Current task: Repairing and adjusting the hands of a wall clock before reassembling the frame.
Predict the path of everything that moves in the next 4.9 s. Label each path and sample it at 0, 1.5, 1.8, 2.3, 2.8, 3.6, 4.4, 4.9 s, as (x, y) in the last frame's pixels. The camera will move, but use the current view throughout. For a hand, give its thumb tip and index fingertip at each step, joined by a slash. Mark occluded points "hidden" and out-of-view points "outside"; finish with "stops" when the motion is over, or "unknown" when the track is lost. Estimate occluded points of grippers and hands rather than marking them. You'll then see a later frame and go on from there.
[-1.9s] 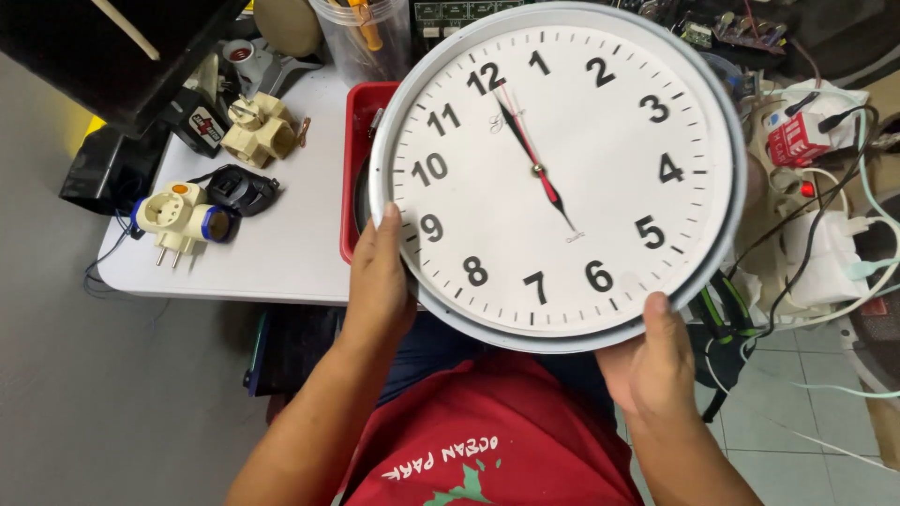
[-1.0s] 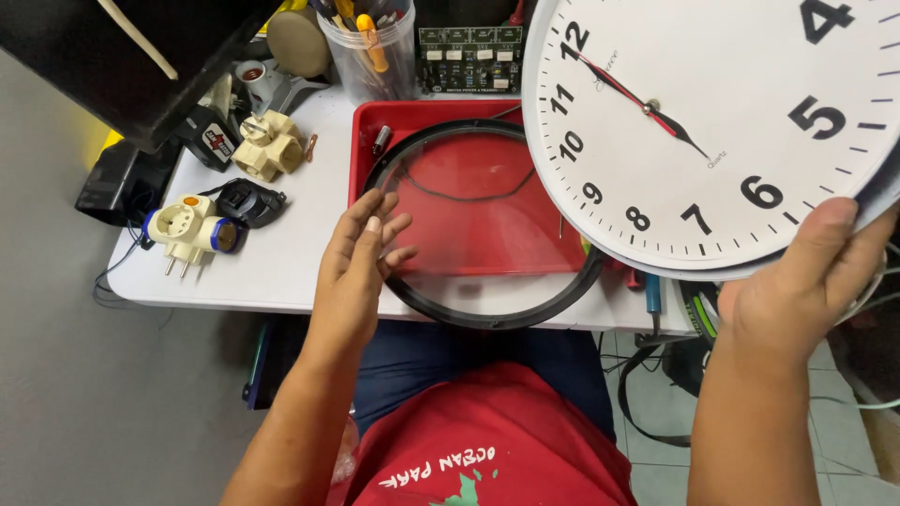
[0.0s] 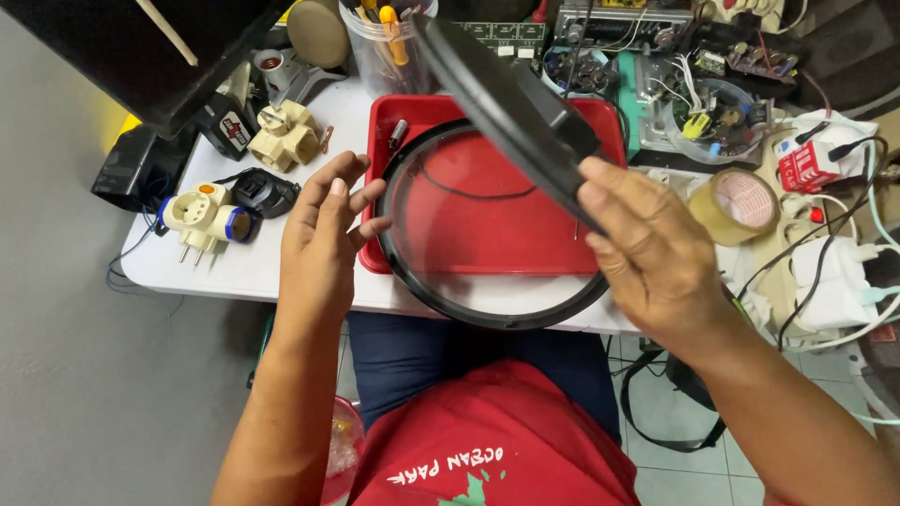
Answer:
wall clock body with white dial and black back: (513, 119) (508, 214) (505, 214) (505, 214) (505, 214) (504, 216) (508, 221) (517, 170)
black clock frame ring with clear cover: (495, 224) (495, 224) (495, 224) (504, 223) (504, 223) (504, 224) (509, 227) (509, 177)
left hand: (338, 184)/(353, 160) (397, 213)/(392, 228) (396, 212)/(380, 229) (398, 214)/(379, 233) (396, 212)/(378, 224) (396, 215)/(374, 204) (395, 212)/(373, 203) (362, 150)/(388, 140)
right hand: (594, 234)/(588, 193) (492, 312)/(456, 299) (506, 318)/(451, 301) (481, 331)/(450, 304) (473, 333)/(445, 302) (519, 319)/(500, 268) (522, 287)/(500, 263) (603, 260)/(606, 215)

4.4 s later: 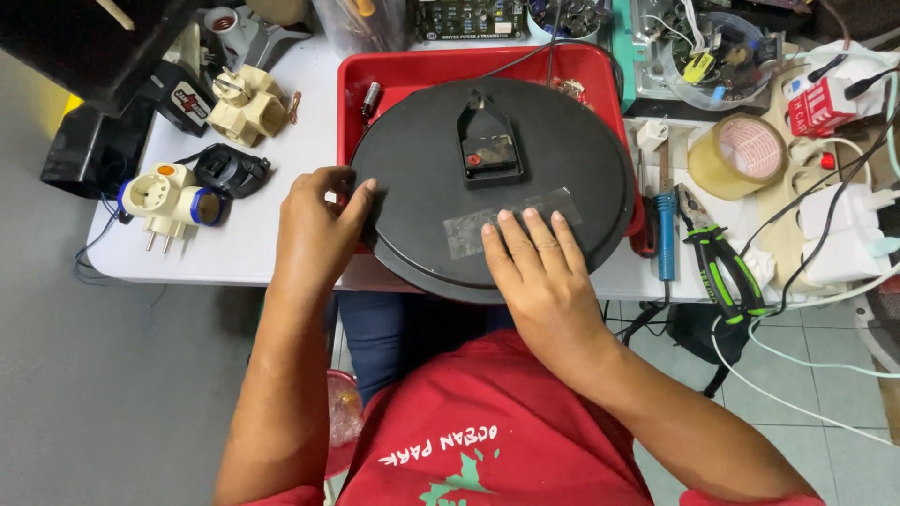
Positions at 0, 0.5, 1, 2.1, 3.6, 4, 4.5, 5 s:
wall clock body with white dial and black back: (492, 186) (496, 128) (686, 47) (601, 135) (554, 158) (516, 175) (503, 186) (505, 186)
black clock frame ring with clear cover: (492, 193) (490, 137) (685, 48) (601, 144) (571, 143) (525, 164) (504, 180) (505, 178)
left hand: (371, 183)/(347, 174) (324, 116)/(357, 103) outside/(486, 22) (420, 55)/(458, 111) (322, 49)/(368, 118) (321, 44)/(356, 122) (327, 54)/(379, 124) (330, 56)/(392, 110)
right hand: (509, 256)/(484, 232) (594, 223)/(595, 174) (793, 141)/(812, 79) (759, 157)/(708, 148) (603, 321)/(624, 245) (565, 326)/(550, 271) (567, 329)/(538, 291) (557, 327)/(534, 284)

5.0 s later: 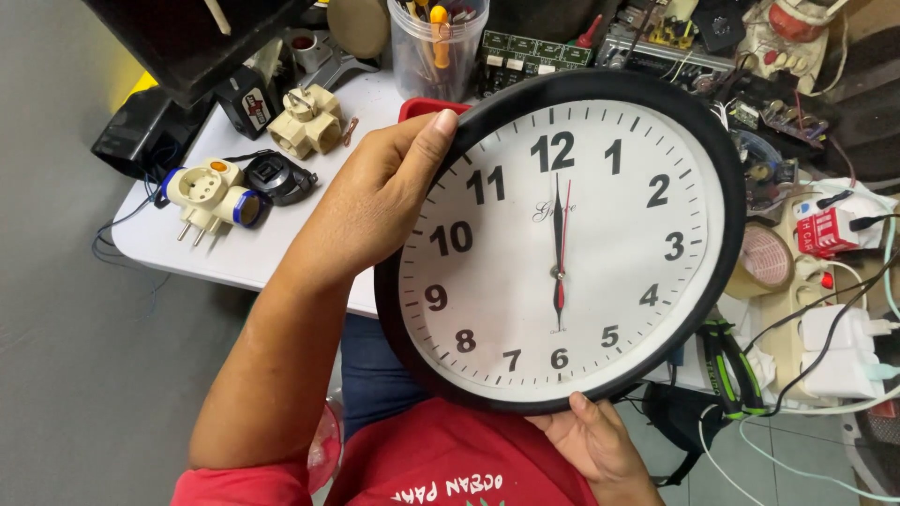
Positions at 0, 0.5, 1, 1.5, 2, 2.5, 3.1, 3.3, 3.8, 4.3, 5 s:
wall clock body with white dial and black back: (558, 253) (571, 212) (565, 205) (560, 205) (561, 206) (572, 209) (619, 206) (637, 205) (658, 208) (653, 221) (636, 212)
black clock frame ring with clear cover: (558, 245) (579, 201) (570, 198) (564, 199) (564, 200) (581, 200) (641, 197) (660, 196) (686, 202) (675, 219) (646, 213)
left hand: (453, 116)/(485, 169) (458, 45)/(464, 111) (479, 22)/(490, 89) (481, 27)/(498, 87) (487, 28)/(510, 91) (490, 29)/(512, 85) outside/(570, 45) outside/(591, 30) outside/(622, 12) outside outside
right hand: (573, 393)/(552, 345) (564, 368)/(543, 323) (556, 372)/(545, 316) (555, 373)/(538, 326) (552, 372)/(535, 324) (543, 372)/(535, 322) (546, 356)/(528, 328) (549, 350)/(540, 318) (553, 343)/(538, 321) (560, 331)/(537, 320) (548, 326)/(539, 309)

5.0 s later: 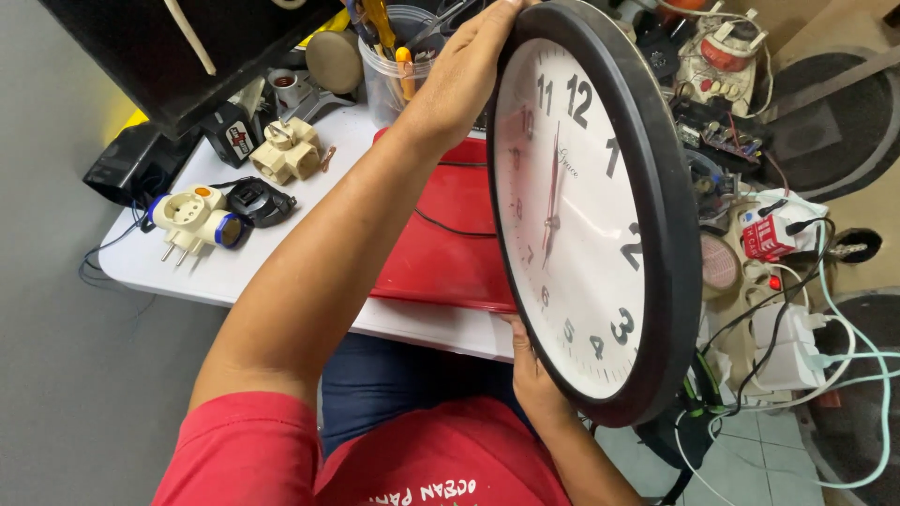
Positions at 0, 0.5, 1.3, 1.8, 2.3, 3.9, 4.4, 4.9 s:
wall clock body with white dial and black back: (574, 215) (560, 215) (596, 185) (593, 186) (590, 186) (566, 188) (555, 188) (550, 188)
black clock frame ring with clear cover: (582, 215) (564, 215) (608, 175) (605, 173) (600, 174) (572, 180) (558, 182) (553, 182)
left hand: outside/(563, 14) outside/(560, 34) (562, 10)/(532, 32) (574, 53)/(529, 41) (583, 62)/(553, 12) unknown
right hand: (509, 326)/(502, 312) (504, 327)/(519, 300) (540, 331)/(530, 314) (542, 330)/(529, 293) (538, 332)/(528, 290) (540, 332)/(533, 285) stops

